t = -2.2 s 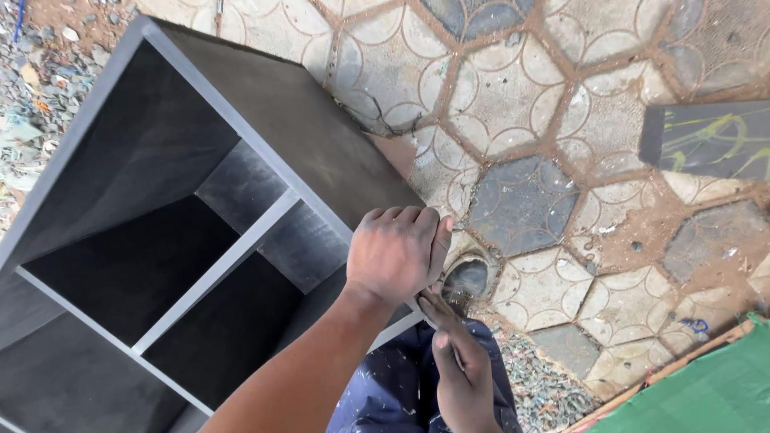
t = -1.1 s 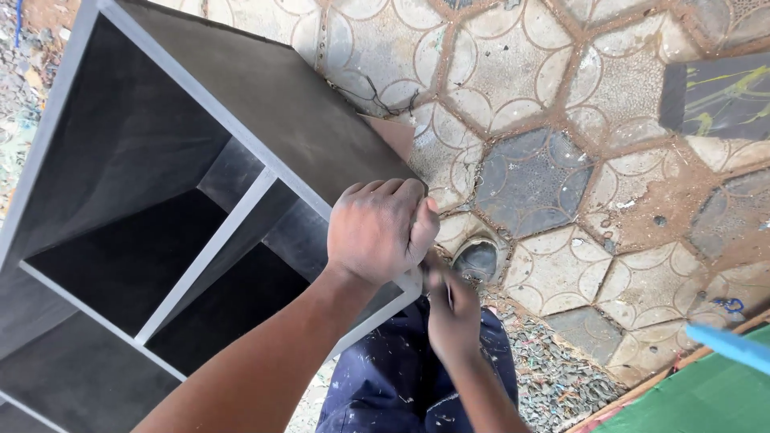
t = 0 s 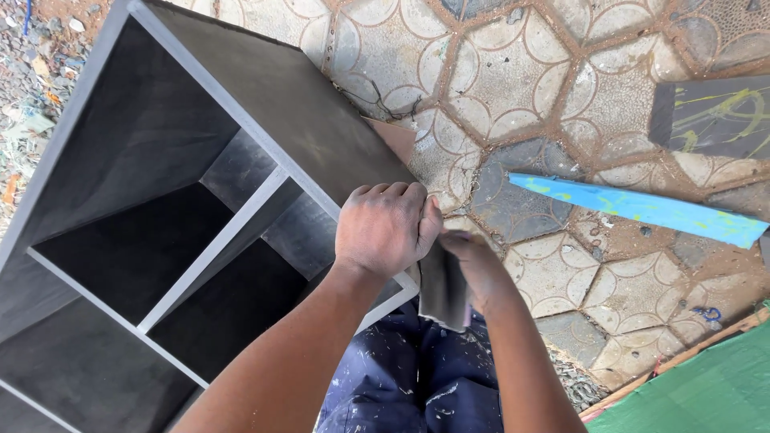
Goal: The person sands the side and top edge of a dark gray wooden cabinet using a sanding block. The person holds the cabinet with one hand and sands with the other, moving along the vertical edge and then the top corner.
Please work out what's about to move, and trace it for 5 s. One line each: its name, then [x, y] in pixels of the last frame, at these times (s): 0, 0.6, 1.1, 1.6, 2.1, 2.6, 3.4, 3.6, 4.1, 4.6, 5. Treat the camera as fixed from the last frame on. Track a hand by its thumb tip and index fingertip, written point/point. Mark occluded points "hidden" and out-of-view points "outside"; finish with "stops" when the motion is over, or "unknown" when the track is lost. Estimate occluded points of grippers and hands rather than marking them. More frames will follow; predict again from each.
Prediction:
folded gray and pink sandpaper: [443, 286] [427, 284] [439, 282] [448, 289] [449, 282] [423, 296] [426, 271] [441, 224] [425, 270] [439, 286] [452, 325]
right hand: [440, 237]/[435, 238] [424, 235]/[425, 233] [416, 248]/[419, 236] [427, 243]/[426, 251] [441, 235]/[448, 229] [424, 224]/[428, 235] [430, 212]/[444, 212] [430, 216]/[450, 213] [423, 204]/[432, 208] [433, 251]/[431, 249] [429, 275]/[428, 284]

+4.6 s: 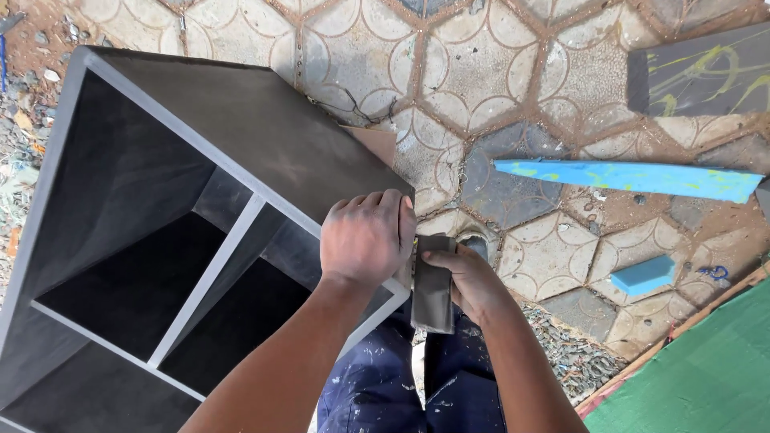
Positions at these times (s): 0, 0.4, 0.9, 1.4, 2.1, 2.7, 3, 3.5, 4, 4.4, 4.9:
folded gray and pink sandpaper: [433, 285] [447, 324] [442, 293] [443, 308] [442, 319] [438, 320] [438, 330] [431, 309] [433, 330] [427, 301] [428, 335]
right hand: [423, 252]/[422, 249] [418, 278]/[419, 286] [418, 260]/[418, 260] [408, 269]/[411, 264] [404, 271]/[415, 271] [396, 273]/[414, 270] [388, 284]/[408, 282] [402, 262]/[407, 265] [394, 279]/[408, 276] [405, 252]/[408, 255] [410, 276]/[409, 279]

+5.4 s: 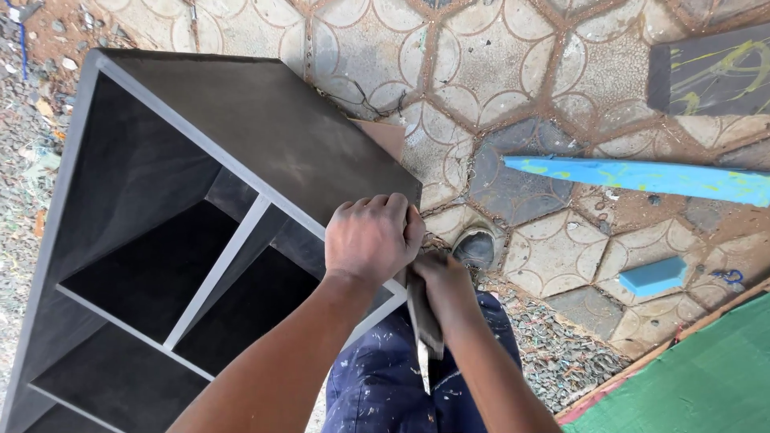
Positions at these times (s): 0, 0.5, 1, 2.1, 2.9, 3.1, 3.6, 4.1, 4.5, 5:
folded gray and pink sandpaper: [423, 310] [444, 344] [430, 248] [419, 241] [415, 243] [416, 238] [436, 272] [414, 216] [414, 221] [420, 205]
left hand: [405, 209]/[393, 227] [408, 208]/[396, 223] [402, 203]/[391, 225] [406, 198]/[389, 216] [392, 185]/[367, 204] [394, 183]/[368, 212] [396, 183]/[370, 206] stops
right hand: [415, 270]/[412, 273] [440, 300]/[436, 296] [420, 256]/[429, 222] [416, 265]/[409, 257] [432, 273]/[406, 265] [432, 265]/[411, 252] [433, 240]/[422, 245] [419, 202]/[424, 214] [418, 213]/[421, 228] [428, 198]/[426, 214]

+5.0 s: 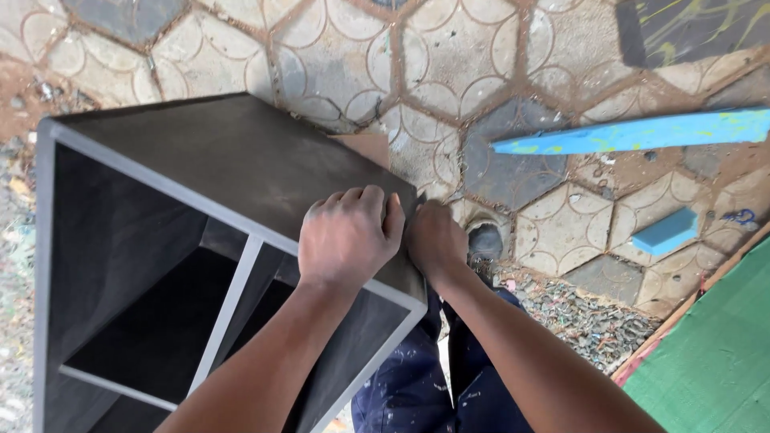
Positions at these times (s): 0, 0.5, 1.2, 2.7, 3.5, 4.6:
folded gray and pink sandpaper: [416, 216] [425, 250] [416, 239] [415, 222] [421, 270] [417, 257]
right hand: [423, 208]/[424, 224] [409, 208]/[417, 225] [422, 223]/[423, 241] [404, 208]/[417, 224] [441, 306]/[416, 286] [427, 278]/[427, 274]

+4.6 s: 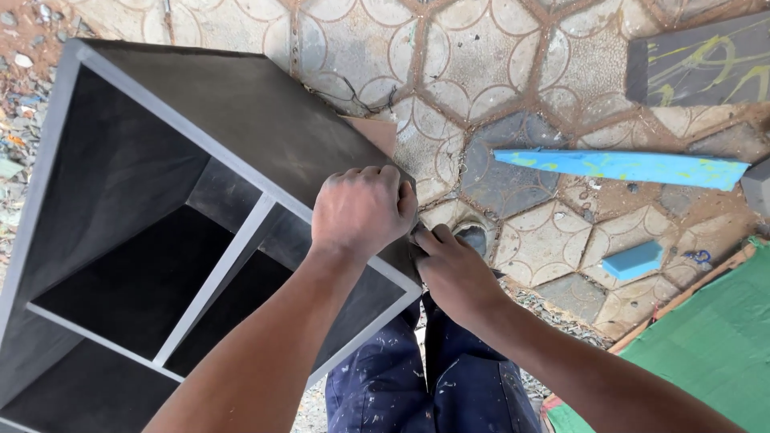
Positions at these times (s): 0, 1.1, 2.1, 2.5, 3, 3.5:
folded gray and pink sandpaper: [417, 244] [420, 220] [446, 313] [445, 311] [441, 311] [436, 285]
right hand: [425, 266]/[425, 262] [424, 249]/[405, 240] [411, 271]/[421, 281] [404, 267]/[420, 274] [417, 271]/[413, 262] [410, 250]/[426, 257]

